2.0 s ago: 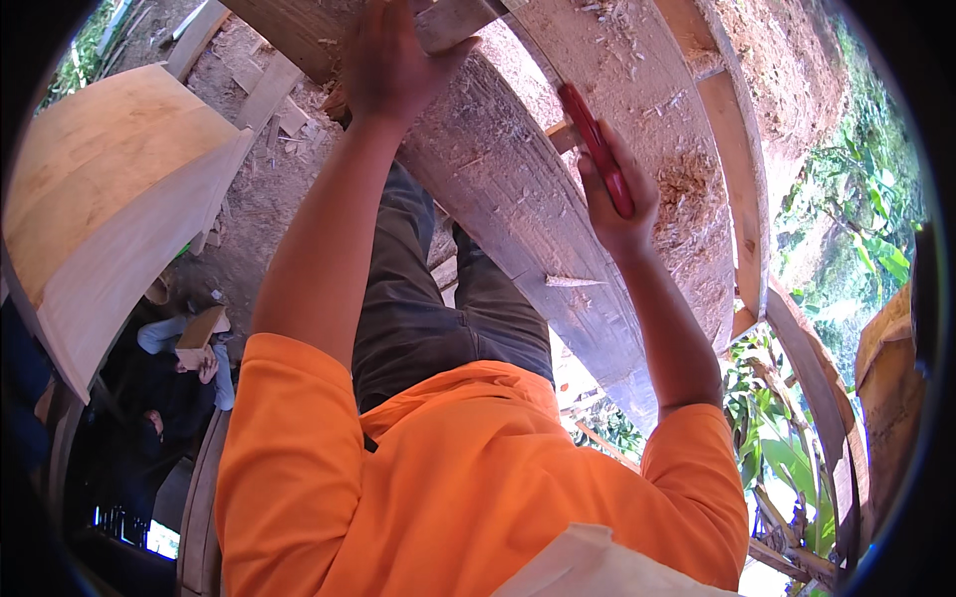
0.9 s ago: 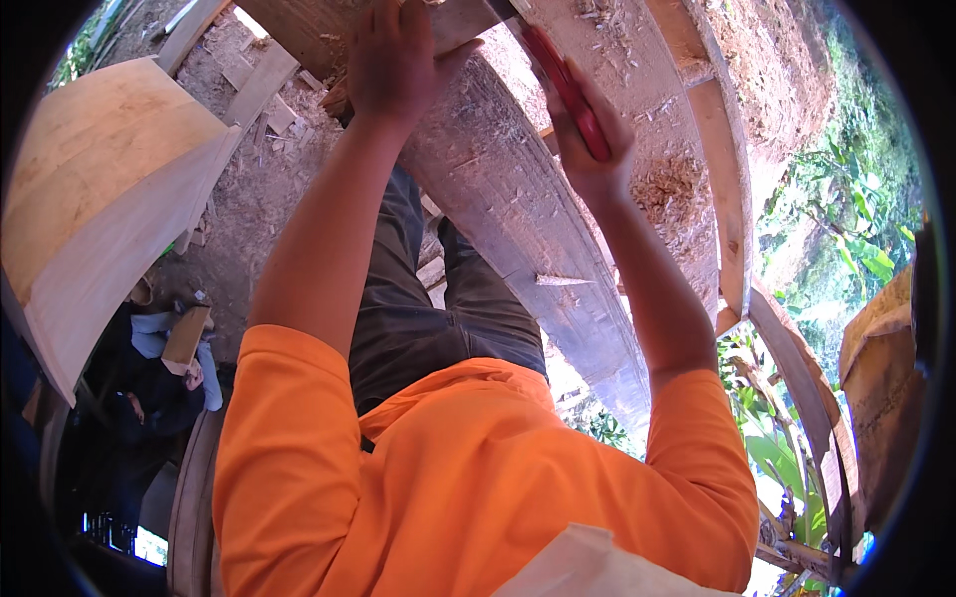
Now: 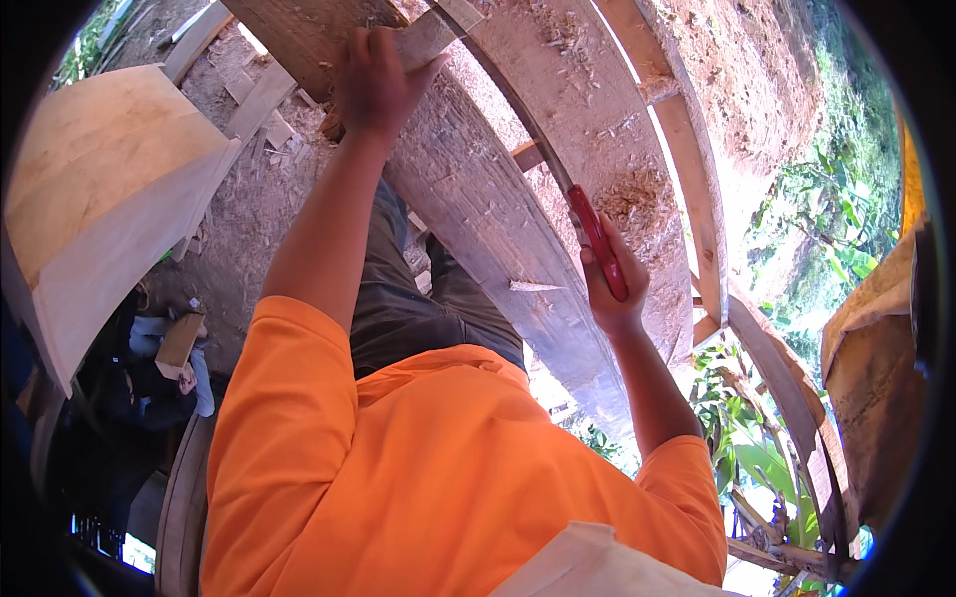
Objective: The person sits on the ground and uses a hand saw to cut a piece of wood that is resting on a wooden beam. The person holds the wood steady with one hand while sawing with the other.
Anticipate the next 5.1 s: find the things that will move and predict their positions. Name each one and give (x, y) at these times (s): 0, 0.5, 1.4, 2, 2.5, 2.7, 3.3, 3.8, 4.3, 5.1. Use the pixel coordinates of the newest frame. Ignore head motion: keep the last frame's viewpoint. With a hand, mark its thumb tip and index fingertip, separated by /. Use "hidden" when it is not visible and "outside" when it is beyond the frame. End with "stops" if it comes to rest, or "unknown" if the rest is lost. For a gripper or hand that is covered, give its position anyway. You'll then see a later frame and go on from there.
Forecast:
hand saw with red handle: (574, 191) (568, 152) (482, 22) (471, 7) (623, 150) (434, 187) (543, 144) (642, 189) (640, 41) (468, 37)
left hand: (443, 58)/(391, 44) (443, 56)/(398, 38) (452, 68)/(412, 47) (457, 69)/(418, 50) (452, 63)/(413, 44) (457, 78)/(418, 54) (443, 66)/(398, 48) (448, 69)/(401, 49) (440, 67)/(391, 49) (446, 69)/(401, 51)
right hand: (577, 252)/(598, 214) (609, 279)/(628, 199) (526, 103)/(537, 41) (500, 73)/(513, 26) (683, 299)/(694, 195) (520, 302)/(509, 204) (588, 291)/(608, 197) (695, 335)/(716, 243) (749, 221)/(748, 124) (501, 123)/(512, 61)

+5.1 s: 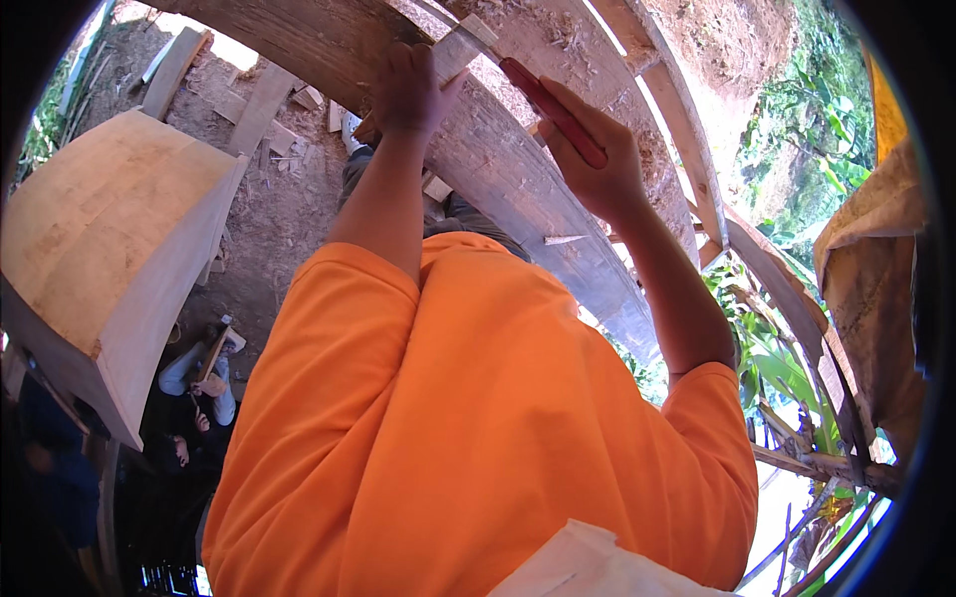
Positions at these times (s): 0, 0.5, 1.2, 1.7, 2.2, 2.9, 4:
hand saw with red handle: (508, 66) (489, 50) (607, 161) (454, 16) (614, 163) (544, 96) (472, 28)
left hand: (463, 72)/(423, 62) (470, 73)/(431, 56) (465, 67)/(428, 56) (454, 62)/(430, 55) (451, 61)/(426, 57) (447, 63)/(422, 60) (463, 76)/(443, 65)
right hand: (544, 134)/(545, 84) (531, 108)/(526, 61) (646, 239)/(651, 181) (478, 59)/(476, 20) (654, 244)/(657, 187) (582, 167)/(583, 120) (495, 75)/(502, 40)

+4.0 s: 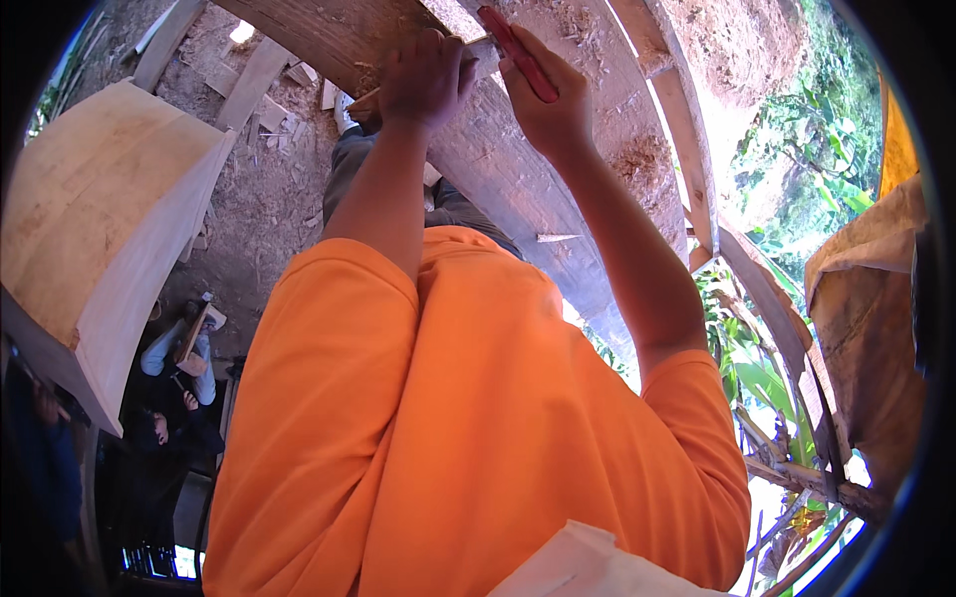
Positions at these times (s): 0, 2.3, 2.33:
hand saw with red handle: (488, 16) (514, 27) (487, 9)
left hand: (470, 65)/(451, 52) (468, 42)/(439, 38) (468, 42)/(439, 37)
right hand: (507, 68)/(518, 32) (555, 91)/(555, 45) (531, 68)/(534, 25)

